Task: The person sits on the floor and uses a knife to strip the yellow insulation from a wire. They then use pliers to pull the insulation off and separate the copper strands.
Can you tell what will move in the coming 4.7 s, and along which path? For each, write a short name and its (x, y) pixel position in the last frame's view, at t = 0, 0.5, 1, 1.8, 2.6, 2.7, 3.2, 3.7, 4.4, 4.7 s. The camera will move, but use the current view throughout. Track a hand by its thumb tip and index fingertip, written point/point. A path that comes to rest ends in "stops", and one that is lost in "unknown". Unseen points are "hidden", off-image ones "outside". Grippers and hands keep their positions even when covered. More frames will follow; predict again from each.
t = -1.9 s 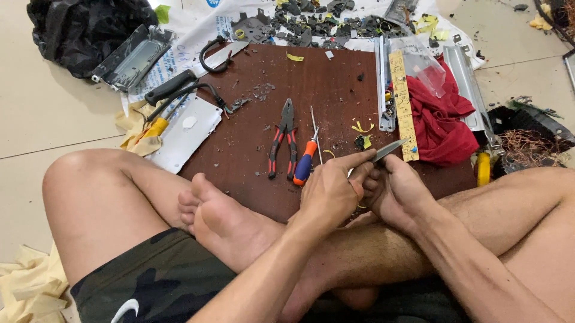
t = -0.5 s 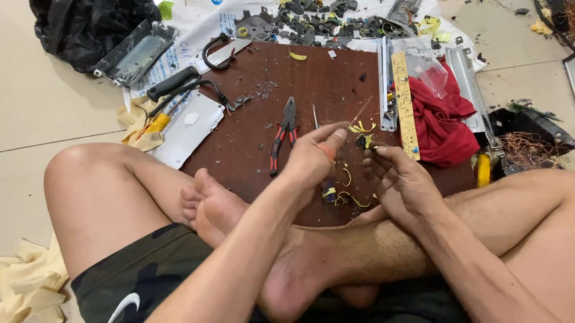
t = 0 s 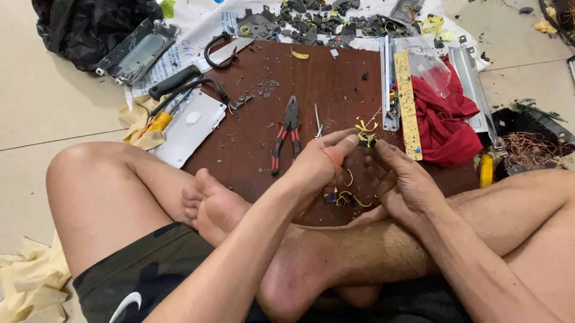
wooden-handled knife: (359, 132) (356, 130) (358, 134) (367, 147) (374, 153) (374, 154) (373, 150) (378, 157) stops
small black coil with yellow tape: (368, 144) (373, 145) (371, 143) (372, 147) (375, 150) stops
left hand: (357, 135)/(360, 131) (357, 134)/(359, 145) (361, 139)/(365, 149) (379, 150)/(374, 138) (385, 161)/(380, 143) (383, 160)/(380, 144) (387, 155)/(383, 142) (388, 163)/(386, 145) (376, 160)/(377, 143) (375, 159)/(374, 142)

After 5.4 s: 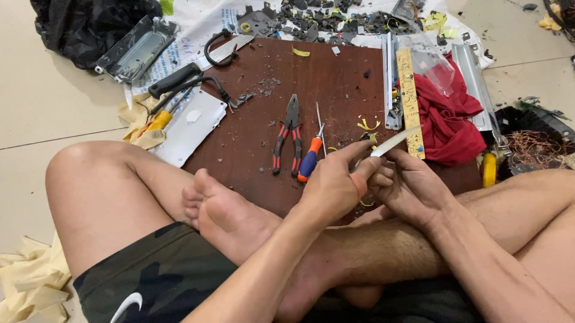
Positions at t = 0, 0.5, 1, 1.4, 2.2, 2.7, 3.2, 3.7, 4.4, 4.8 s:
wooden-handled knife: (375, 153) (378, 153) (378, 153) (378, 154) (371, 141) (381, 155) (381, 154) (347, 129) (386, 158) (386, 158)
small black coil with yellow tape: (376, 149) (381, 148) (379, 149) (380, 149) (385, 150) (382, 150) (384, 153) (393, 159) (388, 152) (387, 153)
left hand: (377, 158)/(375, 144) (385, 161)/(383, 142) (382, 159)/(383, 142) (384, 162)/(381, 142) (372, 147)/(374, 133) (390, 162)/(389, 143) (384, 159)/(384, 144) (353, 133)/(349, 125) (391, 166)/(395, 141) (394, 165)/(394, 145)
right hand: (382, 147)/(384, 152) (384, 148)/(386, 152) (384, 148)/(387, 152) (384, 148)/(386, 152) (389, 147)/(393, 152) (385, 144)/(384, 149) (387, 148)/(388, 153) (393, 155)/(393, 160) (392, 147)/(382, 149) (392, 146)/(388, 151)

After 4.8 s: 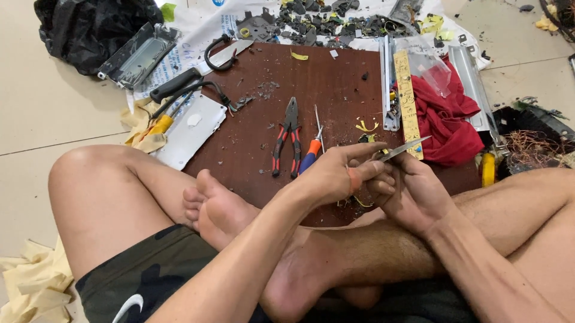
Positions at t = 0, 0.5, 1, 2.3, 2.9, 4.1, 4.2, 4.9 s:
wooden-handled knife: (384, 158) (383, 156) (384, 157) (380, 159) (379, 158) (375, 157) (376, 158) (355, 149)
left hand: (391, 165)/(392, 145) (384, 160)/(382, 139) (389, 165)/(397, 143) (388, 167)/(396, 147) (374, 163)/(378, 144) (388, 164)/(388, 147) (380, 162)/(382, 147) (366, 155)/(365, 154)
right hand: (390, 147)/(386, 151) (392, 148)/(389, 160) (389, 153)/(385, 163) (387, 150)/(379, 157) (385, 151)/(382, 160) (379, 148)/(373, 156) (380, 151)/(376, 158) (375, 154)/(376, 148)

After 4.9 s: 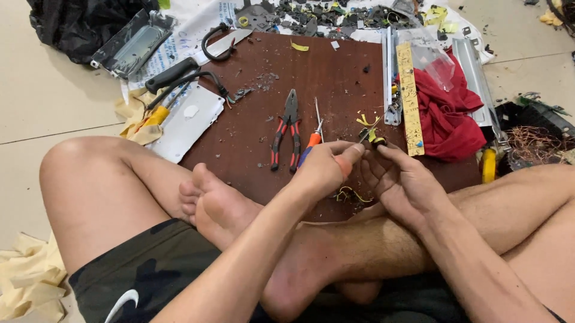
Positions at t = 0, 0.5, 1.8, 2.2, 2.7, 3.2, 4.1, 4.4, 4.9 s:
wooden-handled knife: (358, 143) (353, 137) (269, 106) (259, 122) stops
red and black pliers: (288, 127) (288, 127) (288, 127) (296, 114) (344, 142) (369, 150) (365, 142) (359, 135) (392, 122)
small black coil with yellow tape: (378, 144) (375, 142) (367, 147) (369, 136) (376, 128) (381, 131) (380, 107) (357, 93) (397, 80)
left hand: (368, 149)/(367, 148) (367, 145)/(362, 143) (281, 138)/(264, 113) (301, 143)/(278, 123) (323, 166)/(322, 147) (345, 175)/(342, 146) (352, 162)/(339, 149) (355, 156)/(343, 158) (388, 141)/(366, 136)
right hand: (377, 148)/(378, 142) (382, 148)/(378, 147) (371, 150)/(368, 146) (373, 140)/(376, 136) (383, 127)/(385, 125) (383, 134)/(389, 131) (350, 161)/(355, 133) (328, 194)/(325, 155) (321, 175)/(324, 150)

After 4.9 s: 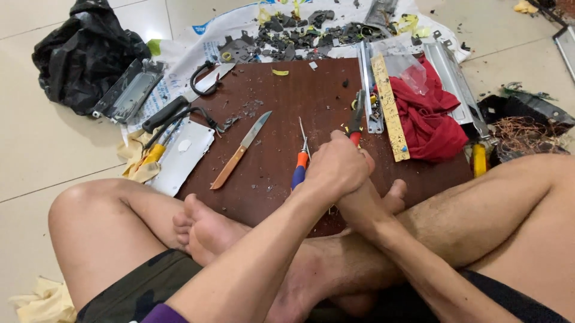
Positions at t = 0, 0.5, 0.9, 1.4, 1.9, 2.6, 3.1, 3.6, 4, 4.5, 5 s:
red and black pliers: (354, 137) (335, 140) (333, 163) (287, 157) (270, 167) stops
small black coil with yellow tape: (361, 95) (339, 99) (355, 139) (353, 151) (347, 155) (344, 156) (347, 160) (352, 157) (361, 165) (353, 167) (339, 169)
left hand: (360, 153)/(342, 150) (344, 151)/(329, 151) (331, 182)/(322, 176) (290, 165)/(276, 156) (344, 165)/(343, 157) (337, 164)/(338, 156) (340, 164)/(342, 155) (342, 160)/(352, 152) (288, 187)/(297, 188) (313, 215)/(313, 214) (318, 202)/(320, 197)
right hand: (303, 192)/(307, 167) (320, 192)/(318, 167) (361, 142)/(357, 140) (356, 151)/(355, 145) (350, 158)/(348, 147) (343, 159)/(344, 147) (351, 155)/(342, 160) (356, 152)/(350, 155) (361, 158)/(363, 155) (350, 163)/(352, 160) (337, 166)/(338, 161)

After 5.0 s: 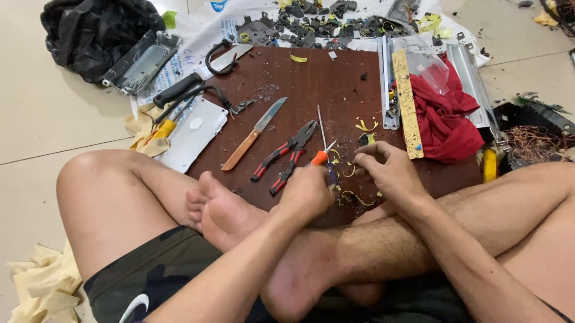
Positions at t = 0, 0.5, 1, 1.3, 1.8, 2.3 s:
small black coil with yellow tape: (356, 161) (344, 161) (344, 163) stops
left hand: (329, 192)/(331, 187) (342, 165)/(338, 158) (341, 166)/(342, 160) (347, 168)/(349, 164) (341, 161)/(343, 164) (344, 165)/(342, 170)
right hand: (355, 157)/(355, 153) (345, 161)/(342, 159) (352, 155)/(347, 166) (349, 156)/(344, 168) (349, 158)/(344, 153) (346, 163)/(344, 156)

